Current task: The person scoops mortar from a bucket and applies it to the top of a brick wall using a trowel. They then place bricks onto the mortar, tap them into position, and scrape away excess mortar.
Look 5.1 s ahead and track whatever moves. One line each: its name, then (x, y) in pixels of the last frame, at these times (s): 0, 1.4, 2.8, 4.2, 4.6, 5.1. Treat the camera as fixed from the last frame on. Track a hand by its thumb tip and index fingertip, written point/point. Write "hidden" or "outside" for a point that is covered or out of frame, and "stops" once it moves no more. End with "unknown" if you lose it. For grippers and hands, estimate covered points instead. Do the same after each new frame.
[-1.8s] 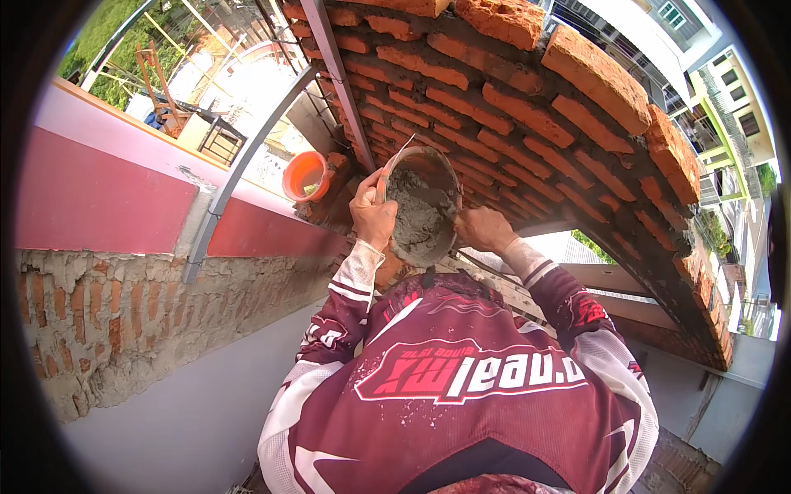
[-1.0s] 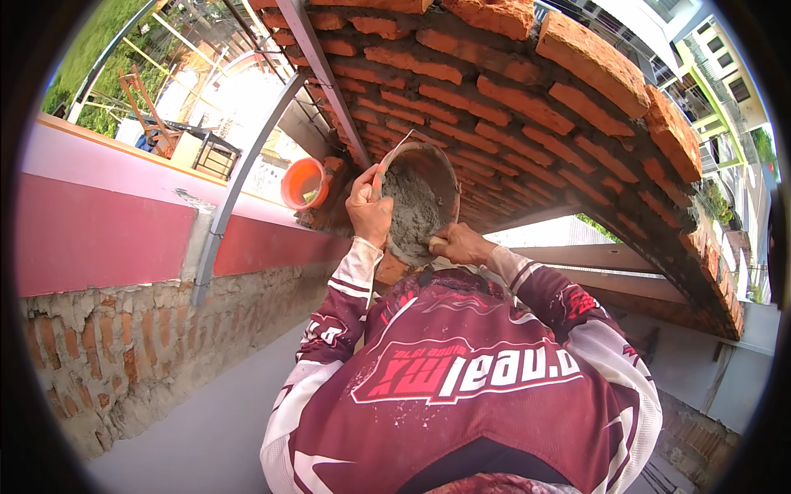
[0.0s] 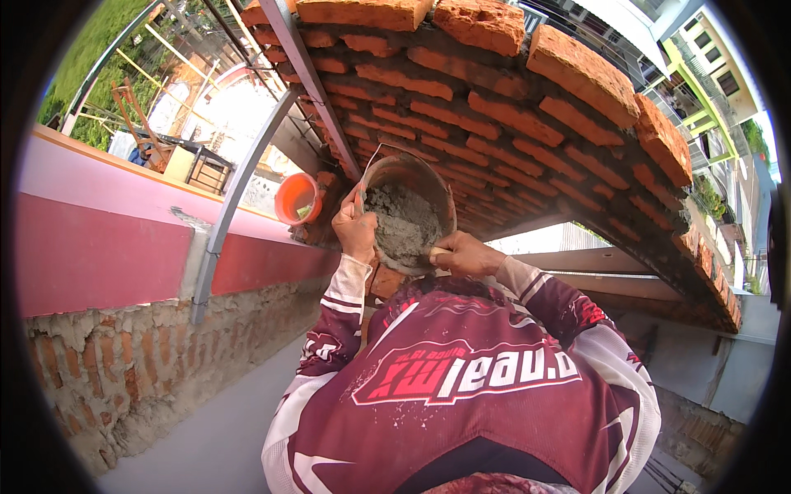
mortar-stained bucket: (407, 211) (348, 255) (385, 207) (391, 185) (388, 184) (368, 215)
trowel with wooden handle: (425, 252) outside (404, 217) (415, 218) (436, 48) outside
left hand: (370, 213)/(369, 204) (330, 275)/(319, 264) (349, 217)/(349, 203) (353, 198)/(348, 189) (352, 204)/(339, 180) (340, 233)/(327, 215)
right hand: (434, 260)/(445, 269) outside (430, 228)/(427, 214) (435, 226)/(446, 238) (494, 45)/(501, 85) outside

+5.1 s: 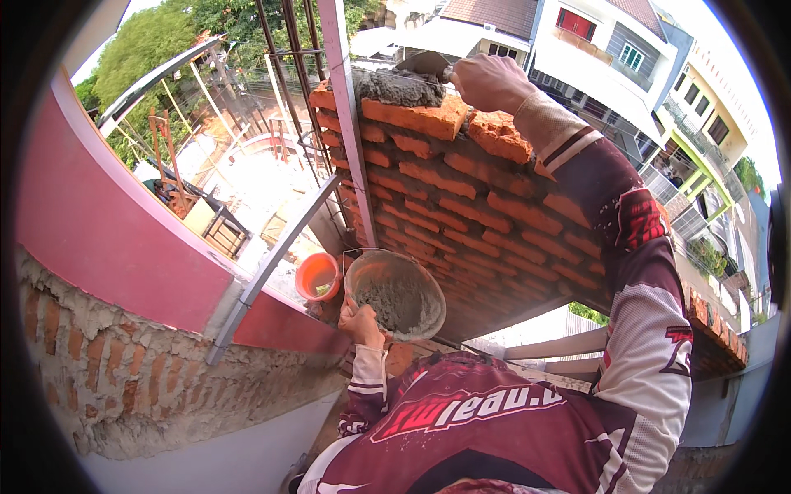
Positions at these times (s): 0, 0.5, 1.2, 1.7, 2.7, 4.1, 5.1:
mortar-stained bucket: (394, 295) (400, 273) (406, 274) (403, 261) (420, 270) (441, 261) (421, 282)
trowel with wooden handle: (440, 69) (434, 248) (413, 303) (432, 301) (446, 271) (457, 289) (521, 51)
left hand: (368, 308)/(357, 290) (375, 283)/(370, 266) (374, 271)/(363, 278) (385, 266)/(373, 276) (392, 272)/(385, 276) (401, 262)/(399, 251) (388, 293)/(380, 274)
right hand: (470, 80)/(475, 86) (460, 264)/(463, 256) (425, 311)/(429, 319) (446, 309)/(457, 315) (461, 288)/(460, 275) (475, 298)/(481, 311) (568, 62)/(556, 58)

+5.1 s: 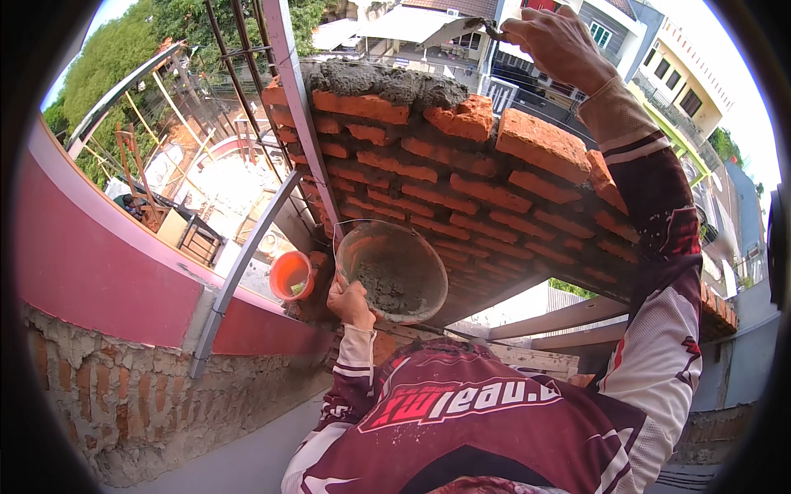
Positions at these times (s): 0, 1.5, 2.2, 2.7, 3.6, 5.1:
mortar-stained bucket: (391, 272) (402, 252) (446, 269) (462, 264) (465, 256) (407, 278)
trowel with wooden handle: (475, 26) (414, 262) (451, 301) (490, 251) (518, 248) (554, 131)
left hand: (359, 286)/(348, 268) (368, 245)/(371, 226) (425, 281)/(413, 285) (440, 271)/(430, 279) (420, 271)/(418, 264) (383, 279)/(374, 270)
right hand: (526, 34)/(513, 31) (431, 272)/(436, 266) (459, 305)/(469, 313) (502, 272)/(499, 257) (542, 253)/(538, 269) (597, 184)/(592, 161)

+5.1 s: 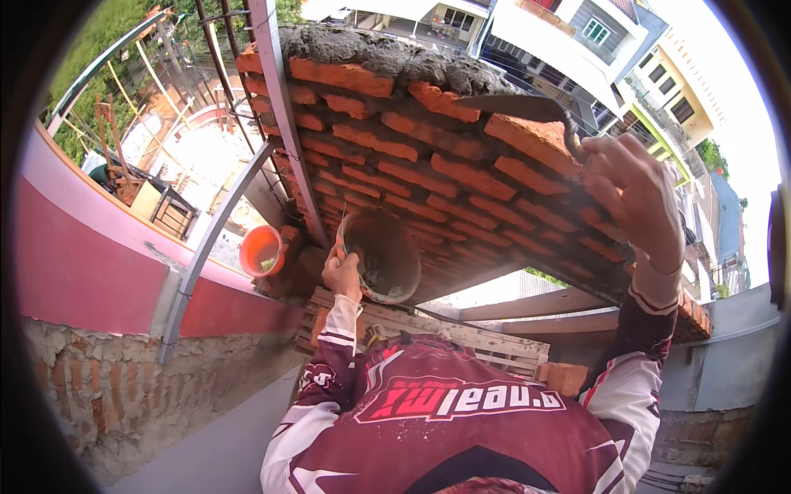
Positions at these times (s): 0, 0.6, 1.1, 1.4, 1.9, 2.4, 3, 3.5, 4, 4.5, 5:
mortar-stained bucket: (378, 256) (390, 226) (408, 228) (400, 230) (399, 243) (397, 234) (400, 226) (414, 243) (406, 242) stops
trowel with wooden handle: (551, 117) (413, 200) (420, 228) (432, 202) (404, 262) (419, 273) (402, 255) (418, 243) (429, 251) (403, 298) (421, 245)
left hand: (354, 255)/(345, 245) (350, 243)/(348, 225) (379, 243)/(377, 249) (388, 245)/(384, 256) (349, 267)/(349, 263) (366, 250)/(360, 265) (359, 238)/(360, 242) (400, 250)/(392, 261) (367, 261)/(357, 277) (391, 265)/(383, 278) (375, 261)/(368, 275)
right hand: (592, 179)/(589, 154) (421, 237)/(427, 229) (439, 249)/(438, 237) (448, 231)/(446, 219) (428, 276)/(424, 277) (437, 277)/(437, 281) (418, 271)/(424, 263) (426, 266)/(428, 263) (454, 269)/(444, 256) (408, 301)/(410, 303) (449, 266)/(438, 246)

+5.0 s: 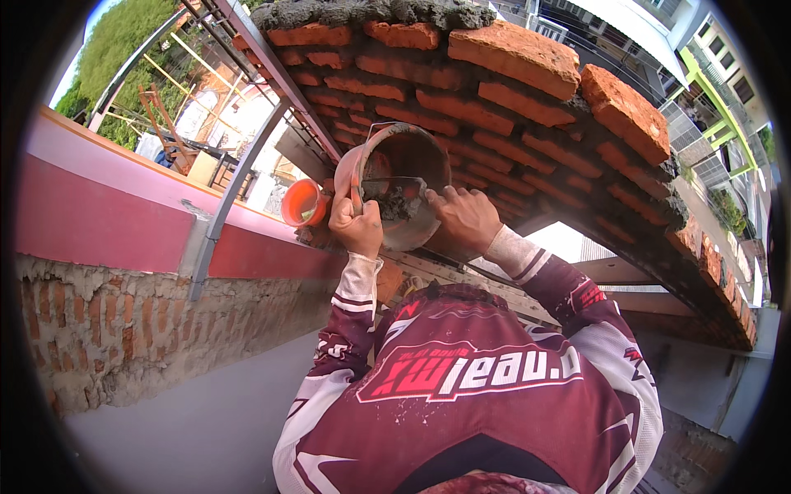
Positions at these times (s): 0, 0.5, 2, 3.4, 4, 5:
mortar-stained bucket: (393, 185) (388, 200) (330, 251) (342, 250) (357, 247) (344, 256)
trowel with wooden handle: (415, 189) (395, 241) outside outside outside outside
left hand: (363, 204)/(354, 217) (365, 213)/(357, 225) (311, 277)/(309, 281) (318, 271)/(317, 269) (327, 260)/(327, 257) (321, 273)/(320, 273)
right hand: (446, 212)/(436, 191) (403, 250)/(412, 260) outside outside outside outside

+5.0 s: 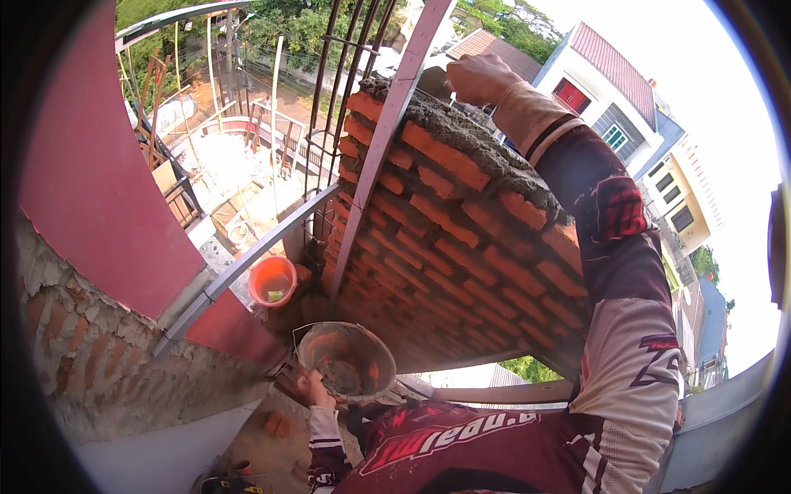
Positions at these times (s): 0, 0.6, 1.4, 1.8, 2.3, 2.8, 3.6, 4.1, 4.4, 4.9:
mortar-stained bucket: (345, 362) (346, 352) (360, 351) (385, 329) (405, 309) (411, 308) (425, 301) (430, 307) (429, 314) (414, 303)
trowel with wooden handle: (441, 84) (433, 186) (545, 262) (433, 335) (415, 304) (411, 325) (426, 328) (445, 312) (410, 337) (413, 324)
left hand: (316, 373)/(314, 372) (314, 360)/(308, 364) (325, 347)/(323, 349) (354, 326)/(354, 328) (362, 308)/(362, 310) (372, 303)/(378, 287) (388, 297)/(389, 277) (406, 317)/(402, 319) (393, 326)/(379, 334) (373, 316)/(375, 315)
right hand: (464, 90)/(466, 85) (417, 216)/(426, 215) (529, 291)/(525, 282) (443, 354)/(445, 345) (426, 330)/(429, 324) (426, 337)/(428, 326) (436, 341)/(438, 337) (444, 332)/(448, 328) (421, 358)/(417, 361) (426, 341)/(417, 345)

